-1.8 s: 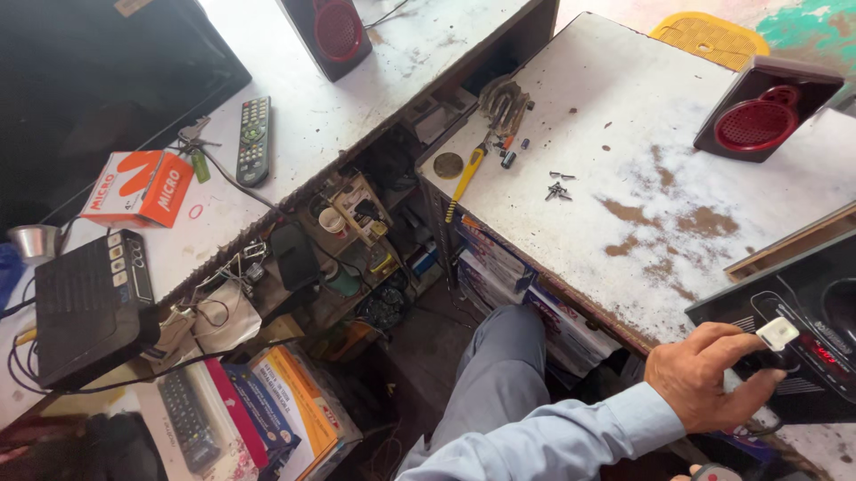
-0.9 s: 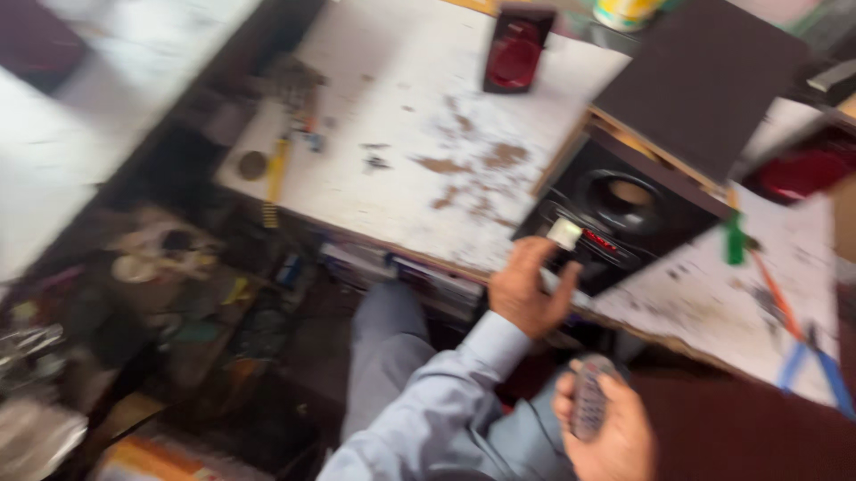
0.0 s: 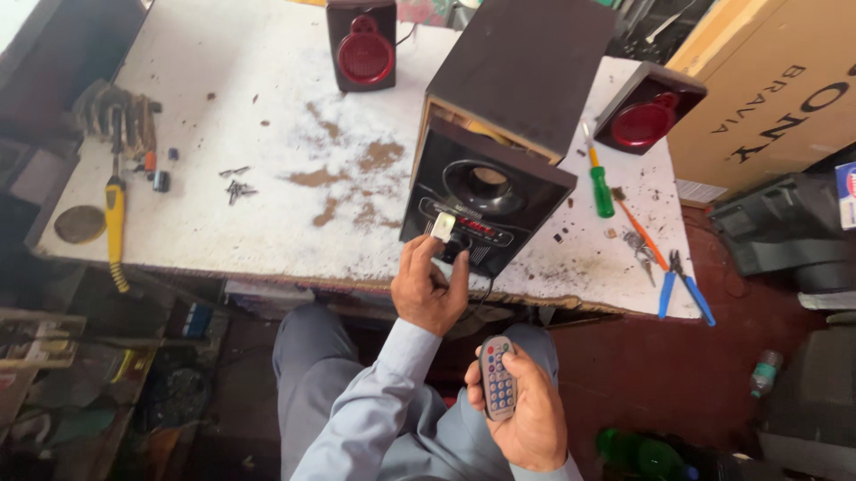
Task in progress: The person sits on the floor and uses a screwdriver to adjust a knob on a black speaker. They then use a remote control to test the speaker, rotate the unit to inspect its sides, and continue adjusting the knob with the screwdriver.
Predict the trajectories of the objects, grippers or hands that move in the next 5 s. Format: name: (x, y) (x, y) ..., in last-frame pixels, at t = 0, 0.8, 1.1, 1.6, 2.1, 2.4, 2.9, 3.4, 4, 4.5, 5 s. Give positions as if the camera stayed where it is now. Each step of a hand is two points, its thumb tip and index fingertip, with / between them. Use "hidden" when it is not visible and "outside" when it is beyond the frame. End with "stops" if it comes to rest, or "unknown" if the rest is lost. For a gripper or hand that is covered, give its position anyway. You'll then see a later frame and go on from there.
black subwoofer speaker box: (502, 127) (502, 127) (502, 127) (502, 127) (502, 127) (502, 127) (502, 127) (502, 127) (516, 121) (518, 103) (523, 106)
small grey remote control: (499, 378) (498, 379) (496, 377) (496, 380) (526, 386) (545, 386) (642, 327) (610, 274) (621, 275) stops
left hand: (464, 254)/(440, 237) (466, 258)/(441, 241) (466, 258)/(440, 241) (467, 258)/(442, 242) (476, 253)/(445, 248) (471, 255)/(449, 241) (473, 251)/(451, 259) (474, 255)/(452, 254) (420, 230)/(413, 191) (409, 204)/(408, 176) (423, 192)/(418, 161)
right hand: (513, 356)/(486, 351) (513, 356)/(483, 353) (511, 355)/(482, 352) (511, 359)/(483, 355) (542, 368)/(517, 365) (562, 370)/(536, 362) (660, 316)/(639, 305) (620, 263)/(635, 244) (505, 268)/(527, 240) (512, 248)/(532, 227) (520, 238)/(538, 217)

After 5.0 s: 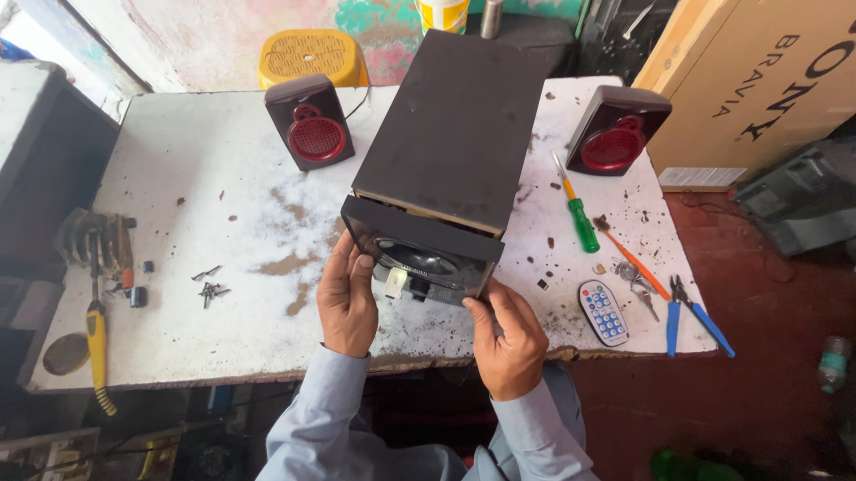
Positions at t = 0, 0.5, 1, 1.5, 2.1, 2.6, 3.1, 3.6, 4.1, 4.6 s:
black subwoofer speaker box: (445, 160) (452, 160) (459, 146) (462, 144) (454, 143) (439, 159) (433, 190) (440, 179) (440, 195) (422, 255)
left hand: (366, 260)/(357, 227) (372, 255)/(362, 202) (369, 265)/(364, 187) (367, 266)/(364, 198) (362, 255)/(361, 177) (345, 257)/(359, 169) (347, 258)/(358, 172) (371, 261)/(361, 160) (385, 292)/(358, 191) (356, 367)/(330, 265)
right hand: (471, 298)/(486, 273) (468, 296)/(506, 249) (464, 301)/(507, 251) (475, 299)/(491, 258) (464, 296)/(509, 239) (459, 290)/(505, 226) (466, 290)/(492, 222) (462, 295)/(524, 209) (474, 306)/(513, 246) (451, 388)/(503, 317)

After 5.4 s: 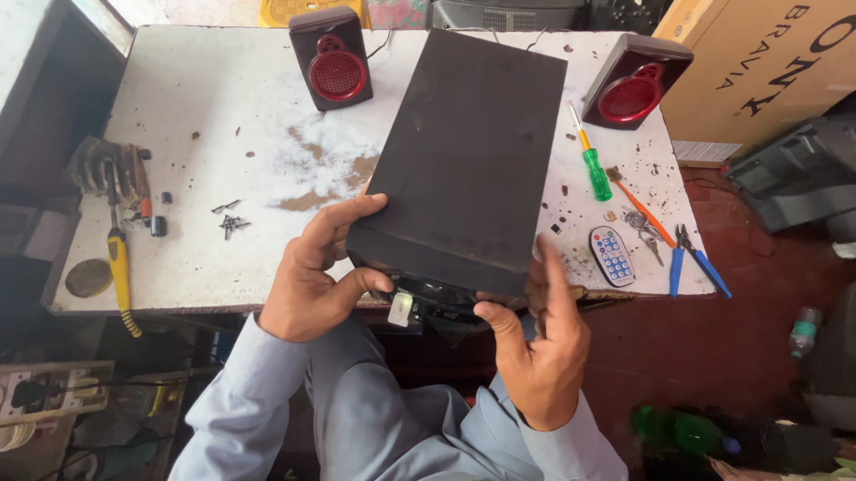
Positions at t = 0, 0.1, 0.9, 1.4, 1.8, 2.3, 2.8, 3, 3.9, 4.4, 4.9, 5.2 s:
black subwoofer speaker box: (461, 174) (462, 174) (467, 184) (464, 173) (468, 167) (459, 186) (444, 172) (429, 169) (436, 157) (424, 152) (412, 136) (416, 124)
small black and red speaker: (634, 83) (634, 83) (634, 83) (634, 83) (634, 83) (634, 83) (634, 83) (634, 83) (634, 83) (634, 83) (652, 77) (676, 72)
left hand: (397, 283)/(380, 201) (398, 279)/(380, 201) (376, 299)/(382, 251) (372, 296)/(383, 243) (374, 292)/(393, 248) (381, 323)/(316, 254) (484, 317)/(350, 259) (423, 262)/(318, 196) (329, 50)/(321, 63) (393, 182)/(320, 121) (536, 246)/(456, 155) (528, 237)/(465, 153)
right hand: (483, 298)/(532, 243) (481, 294)/(523, 248) (460, 314)/(482, 297) (458, 310)/(476, 290) (463, 303)/(488, 299) (497, 293)/(549, 176) (506, 167)/(535, 60) (501, 182)/(533, 89) (506, 270)/(555, 211) (593, 239)/(605, 219) (608, 92)/(723, 75) (649, 71)/(723, 59)

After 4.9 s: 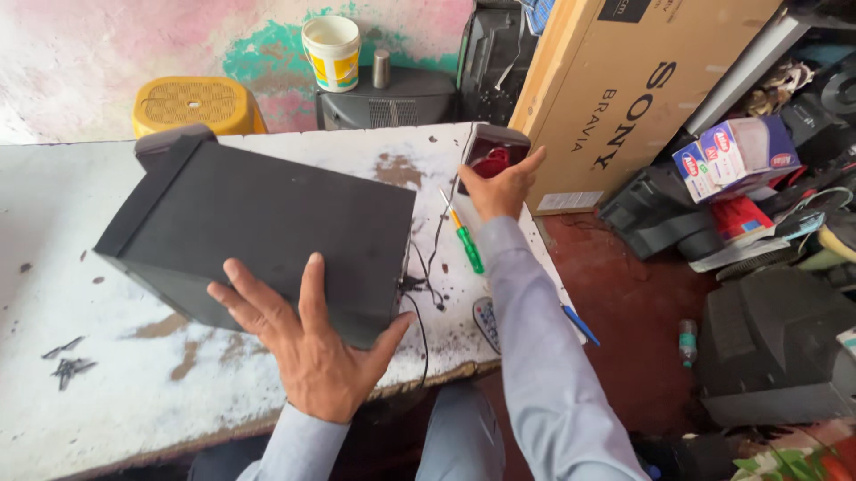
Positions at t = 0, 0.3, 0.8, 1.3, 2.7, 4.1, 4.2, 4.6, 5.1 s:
black subwoofer speaker box: (267, 238) (274, 224) (274, 218) (277, 207) (226, 248) (251, 244) (249, 251) (251, 259) (236, 253)
small black and red speaker: (494, 155) (512, 149) (546, 138) (534, 110) (474, 175) stops
left hand: (410, 322)/(312, 253) (405, 312)/(322, 249) (406, 306)/(330, 251) (405, 307)/(327, 250) (278, 376)/(213, 268) (293, 400)/(191, 353) (294, 398)/(202, 344) (259, 395)/(223, 315) (225, 404)/(211, 323)
right hand: (463, 168)/(545, 150) (492, 150)/(543, 137) (527, 134)/(573, 128) (543, 125)/(555, 82) (264, 406)/(368, 285) (296, 390)/(391, 297) (294, 390)/(388, 297) (286, 380)/(383, 293) (278, 376)/(376, 284)

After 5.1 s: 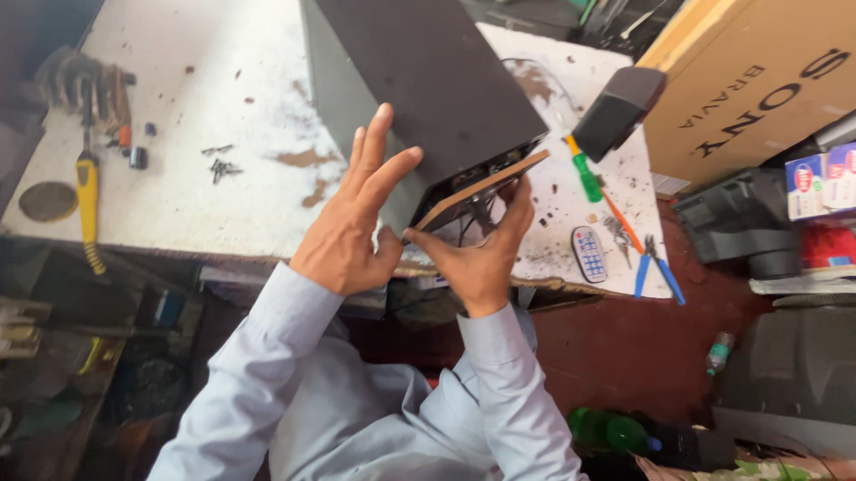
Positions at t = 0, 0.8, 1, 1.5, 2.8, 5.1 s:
black subwoofer speaker box: (421, 100) (466, 95) (478, 104) (463, 81) (467, 92) (441, 166)
green and yellow screwdriver: (582, 164) (582, 164) (582, 164) (582, 164) (582, 164) (515, 336)
left hand: (383, 230)/(414, 146) (439, 216)/(438, 151) (443, 216)/(441, 150) (436, 206)/(446, 153) (436, 211)/(414, 145) (285, 200)/(291, 190)
right hand: (412, 229)/(525, 173) (493, 243)/(519, 174) (518, 203)/(531, 151) (495, 185)/(492, 160) (486, 176)/(532, 95) (479, 367)/(472, 330)

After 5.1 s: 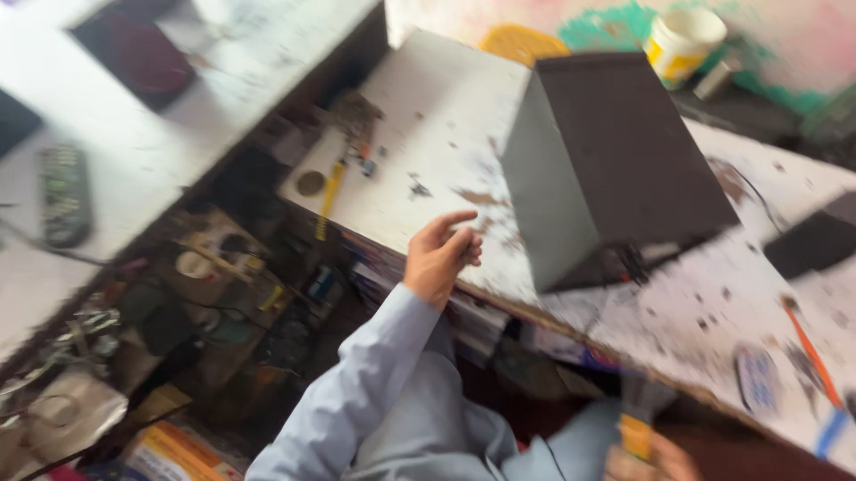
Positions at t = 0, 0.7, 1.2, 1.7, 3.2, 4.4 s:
green and yellow screwdriver: (637, 430) (556, 412) (496, 373) (539, 379) (509, 454) (573, 441)
left hand: (466, 225)/(473, 219) (527, 315)/(537, 316) (482, 341)/(498, 355) (456, 350)/(447, 358) (484, 444)/(468, 439) (542, 340)/(552, 325)
right hand: (584, 445)/(588, 406) (557, 438)/(561, 403) (505, 394)/(519, 378) (516, 384)/(526, 354) outside/(532, 453) (581, 463)/(587, 430)

